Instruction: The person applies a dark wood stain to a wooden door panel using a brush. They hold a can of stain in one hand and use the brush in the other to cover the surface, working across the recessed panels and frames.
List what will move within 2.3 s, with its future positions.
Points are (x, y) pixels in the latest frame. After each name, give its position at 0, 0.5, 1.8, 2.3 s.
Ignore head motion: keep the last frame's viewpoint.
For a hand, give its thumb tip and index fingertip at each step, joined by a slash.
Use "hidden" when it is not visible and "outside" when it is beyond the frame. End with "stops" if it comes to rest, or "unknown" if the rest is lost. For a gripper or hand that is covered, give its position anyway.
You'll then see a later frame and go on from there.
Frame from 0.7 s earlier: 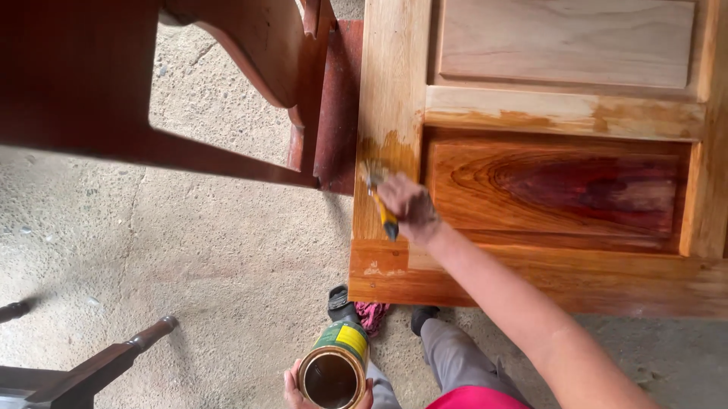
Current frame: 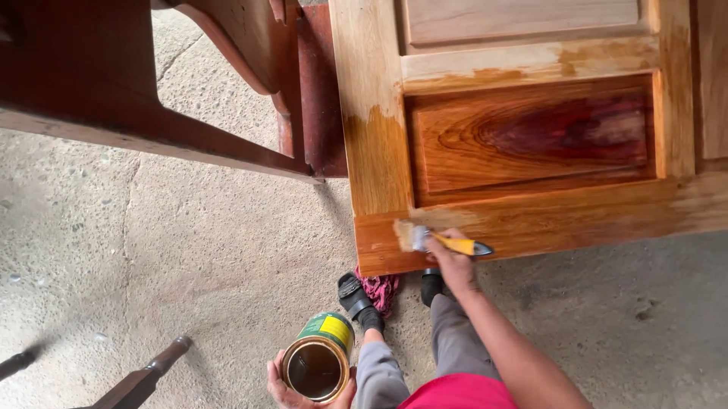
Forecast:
yellow-handled paintbrush: (441, 241) (395, 265) (458, 231) (436, 242)
green and yellow stain can: (318, 358) (308, 357) (297, 357) (302, 347)
left hand: (352, 375)/(267, 368) (341, 377)/(256, 362) (325, 377)/(249, 351) (326, 367)/(248, 340)
right hand: (429, 240)/(432, 242) (389, 261)/(396, 265) (449, 225)/(452, 226) (436, 234)/(442, 235)

